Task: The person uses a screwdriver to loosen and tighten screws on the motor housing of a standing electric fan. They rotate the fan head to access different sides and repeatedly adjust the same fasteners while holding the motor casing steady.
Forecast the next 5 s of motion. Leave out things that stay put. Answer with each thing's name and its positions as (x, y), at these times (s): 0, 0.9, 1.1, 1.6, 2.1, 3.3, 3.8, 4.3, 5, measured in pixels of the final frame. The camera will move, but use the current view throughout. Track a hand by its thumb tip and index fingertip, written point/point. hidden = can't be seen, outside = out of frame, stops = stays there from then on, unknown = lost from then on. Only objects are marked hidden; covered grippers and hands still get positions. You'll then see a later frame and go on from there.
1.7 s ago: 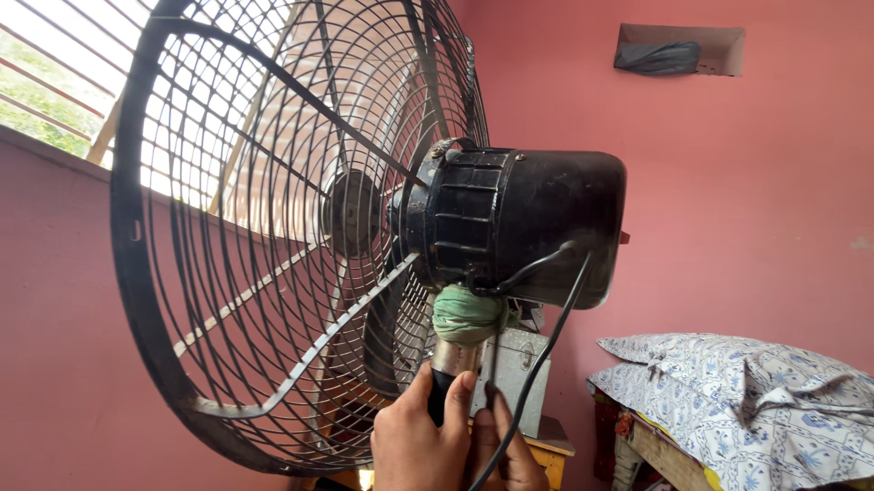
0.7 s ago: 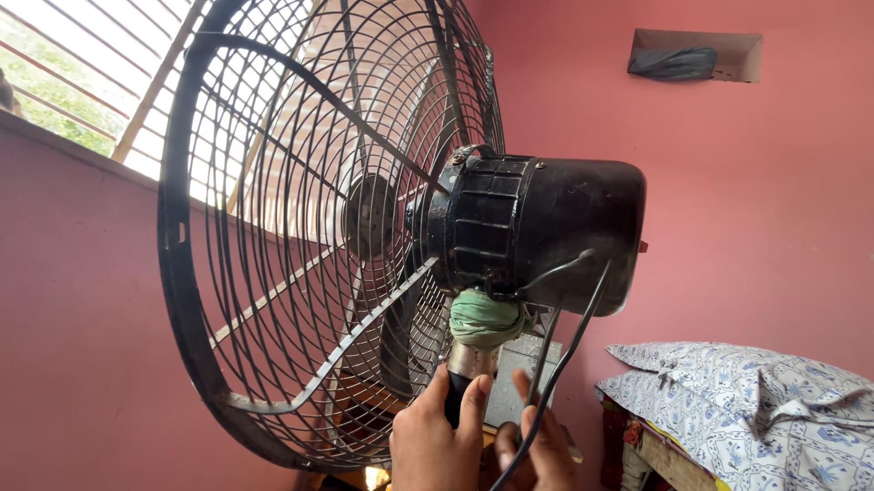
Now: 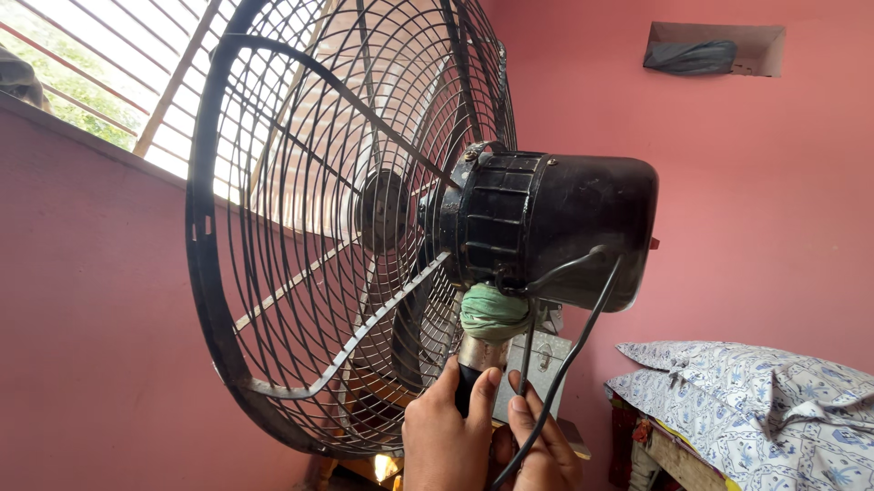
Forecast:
left hand: (496, 366)/(463, 357) (495, 367)/(472, 366) (495, 365)/(467, 362) (488, 374)/(455, 351) (479, 383)/(448, 349) stops
right hand: (520, 402)/(509, 385) (526, 403)/(508, 387) (521, 401)/(504, 386) (526, 400)/(498, 400) (513, 392)/(495, 372) (509, 388)/(510, 381) (521, 393)/(499, 401) (516, 391)/(491, 387) (519, 393)/(498, 397)

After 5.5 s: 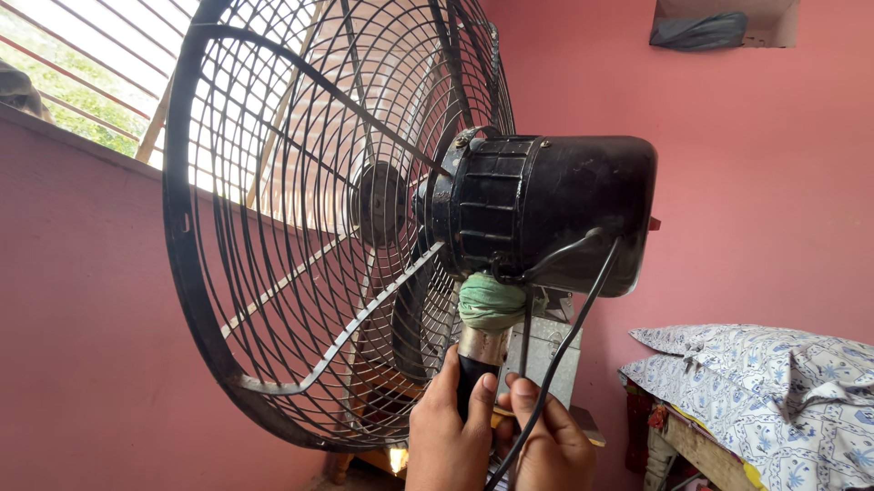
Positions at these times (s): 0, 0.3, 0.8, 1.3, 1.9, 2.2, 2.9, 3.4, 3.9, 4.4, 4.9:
metal-shaft screwdriver: (524, 357) (521, 354) (519, 354) (521, 353) (519, 353) (518, 355) (561, 354) (532, 351) stops
right hand: (525, 386)/(511, 385) (515, 382)/(508, 383) (521, 381)/(512, 374) (517, 378)/(509, 375) (518, 382)/(507, 377) (506, 378)/(513, 376) (529, 382)/(541, 382) (522, 377)/(521, 355) (525, 389)/(516, 365) (530, 392)/(526, 377) (523, 388)/(514, 377)

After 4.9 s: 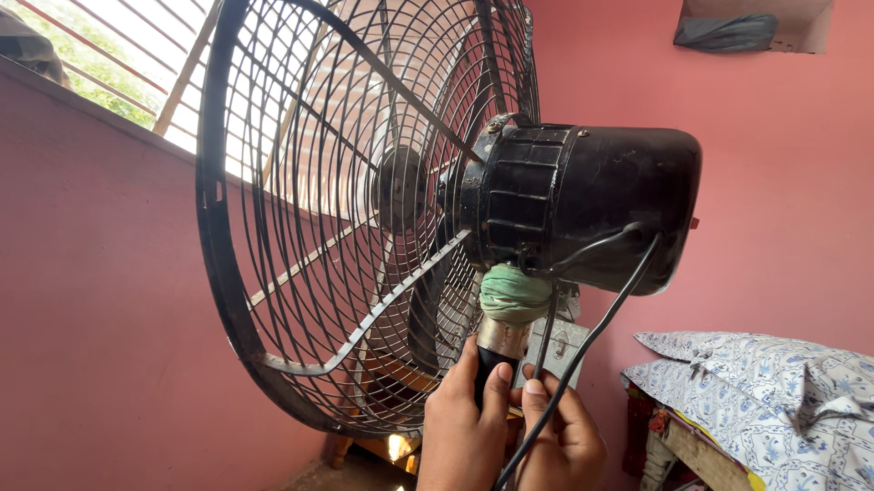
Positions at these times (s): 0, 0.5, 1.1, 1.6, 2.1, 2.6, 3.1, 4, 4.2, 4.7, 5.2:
right hand: (537, 386)/(527, 374) (536, 380)/(540, 368) (537, 376)/(530, 378) (542, 383)/(534, 372) (545, 383)/(536, 368) (535, 378)/(534, 369) (539, 384)/(548, 367) (542, 380)/(523, 377) (539, 380)/(525, 380) (542, 376)/(537, 374) (536, 386)/(532, 372)

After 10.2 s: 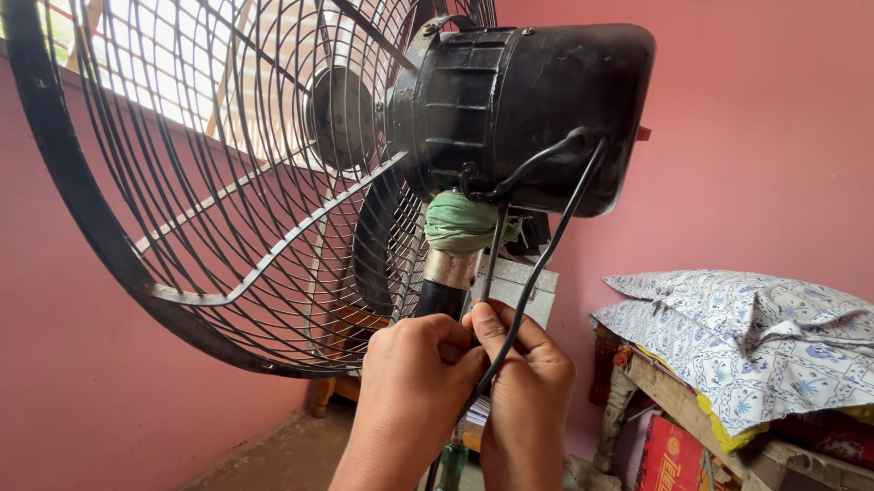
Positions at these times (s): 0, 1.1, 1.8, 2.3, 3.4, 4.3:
left hand: (483, 348)/(469, 338) (470, 331)/(460, 325) (457, 336)/(457, 323) (474, 333)/(462, 323) (480, 347)/(468, 339) (471, 348)/(466, 337)
right hand: (485, 311)/(477, 307) (481, 310)/(468, 300) (468, 310)/(465, 299) (479, 310)/(476, 314) stops

